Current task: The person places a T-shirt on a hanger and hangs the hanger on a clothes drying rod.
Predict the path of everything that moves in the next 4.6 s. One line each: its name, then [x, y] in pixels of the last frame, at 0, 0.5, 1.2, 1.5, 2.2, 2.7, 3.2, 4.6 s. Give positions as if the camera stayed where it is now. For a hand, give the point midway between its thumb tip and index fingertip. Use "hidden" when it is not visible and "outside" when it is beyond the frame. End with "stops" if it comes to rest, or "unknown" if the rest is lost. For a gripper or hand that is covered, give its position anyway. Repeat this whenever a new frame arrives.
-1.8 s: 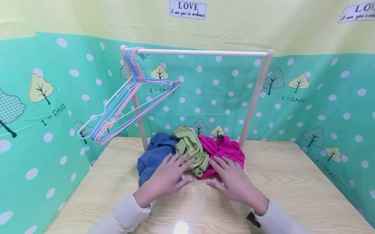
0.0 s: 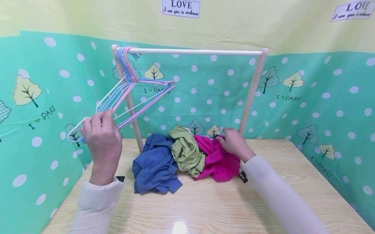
magenta T-shirt: [218, 160] [216, 159] [216, 159] [216, 160] [215, 156] [212, 155] [210, 159] [210, 155]
pink wire hanger: [132, 101] [131, 101] [135, 99] [140, 97] [160, 108] [161, 114] [164, 116] [185, 128]
left hand: [105, 112] [103, 114] [108, 114] [110, 114] [125, 121] [128, 125] [130, 127] [150, 136]
right hand: [219, 137] [220, 141] [219, 137] [219, 134] [220, 125] [222, 135] [221, 135] [219, 120]

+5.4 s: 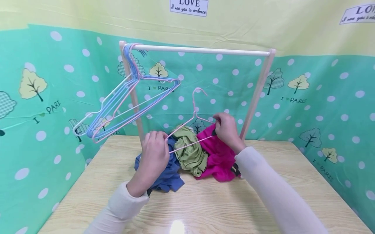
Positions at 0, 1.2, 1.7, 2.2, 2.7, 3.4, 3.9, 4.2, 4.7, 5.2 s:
pink wire hanger: [192, 131] [193, 127] [195, 127] [194, 128] [192, 127] [192, 124] [194, 127] [190, 123] [193, 123] [196, 124]
right hand: [214, 119] [215, 113] [219, 118] [232, 118] [223, 122] [217, 123] [204, 128] [217, 115] [216, 112] [208, 112]

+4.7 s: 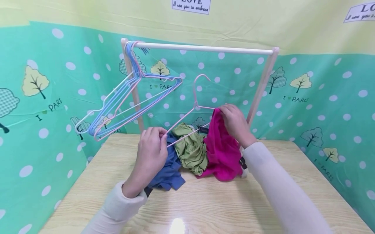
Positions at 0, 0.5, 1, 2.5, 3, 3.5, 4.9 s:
pink wire hanger: [195, 122] [197, 123] [198, 122] [202, 122] [204, 120] [204, 121] [219, 118]
left hand: [164, 136] [167, 137] [167, 137] [192, 143] [206, 142] [214, 151] [191, 141]
right hand: [217, 111] [210, 111] [209, 109] [205, 111] [209, 108] [207, 109] [224, 106]

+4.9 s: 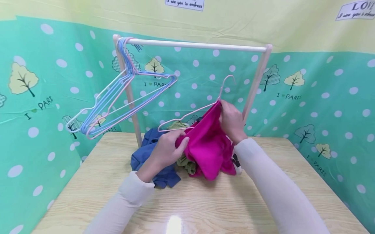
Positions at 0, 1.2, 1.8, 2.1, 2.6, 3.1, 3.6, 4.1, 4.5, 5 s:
magenta T-shirt: [210, 144] [200, 142] [201, 147] [200, 149] [198, 142] [197, 140] [191, 139] [184, 139] [185, 143] [187, 144]
left hand: [186, 139] [170, 126] [178, 140] [181, 140] [166, 119] [166, 141] [152, 131] [145, 121] [151, 127] [158, 126]
right hand: [219, 104] [226, 104] [221, 100] [217, 99] [220, 97] [222, 95] [223, 98] [224, 104] [220, 104] [217, 105]

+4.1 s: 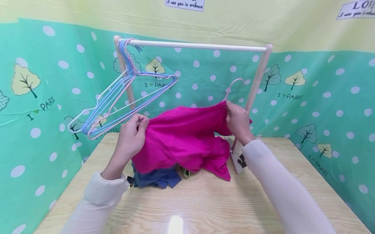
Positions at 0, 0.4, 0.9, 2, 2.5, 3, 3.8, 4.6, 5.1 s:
pink wire hanger: [218, 116] [216, 116] [213, 117] [205, 116] [200, 112] [195, 114] [193, 114] [196, 115] [198, 114]
left hand: [145, 121] [152, 128] [159, 126] [154, 121] [153, 120] [159, 118] [155, 120] [158, 122] [158, 125]
right hand: [225, 104] [220, 104] [217, 105] [218, 108] [219, 106] [213, 105] [216, 107] [198, 103] [200, 103]

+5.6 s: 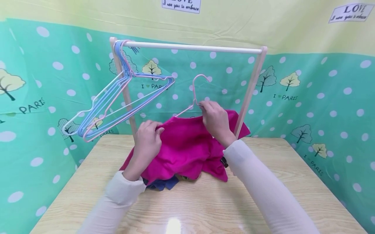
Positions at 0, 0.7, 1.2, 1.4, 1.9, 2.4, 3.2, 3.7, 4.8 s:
magenta T-shirt: [185, 147] [185, 146] [184, 146] [184, 145] [188, 140] [205, 134] [227, 133] [240, 135] [244, 136]
pink wire hanger: [195, 118] [192, 118] [193, 116] [194, 114] [199, 104] [213, 93] [238, 85] [248, 86] [247, 94]
left hand: [159, 127] [160, 129] [164, 130] [166, 129] [147, 118] [110, 107] [98, 109] [99, 108] [102, 110]
right hand: [197, 106] [186, 111] [180, 107] [180, 106] [184, 99] [200, 87] [234, 79] [248, 78] [252, 90]

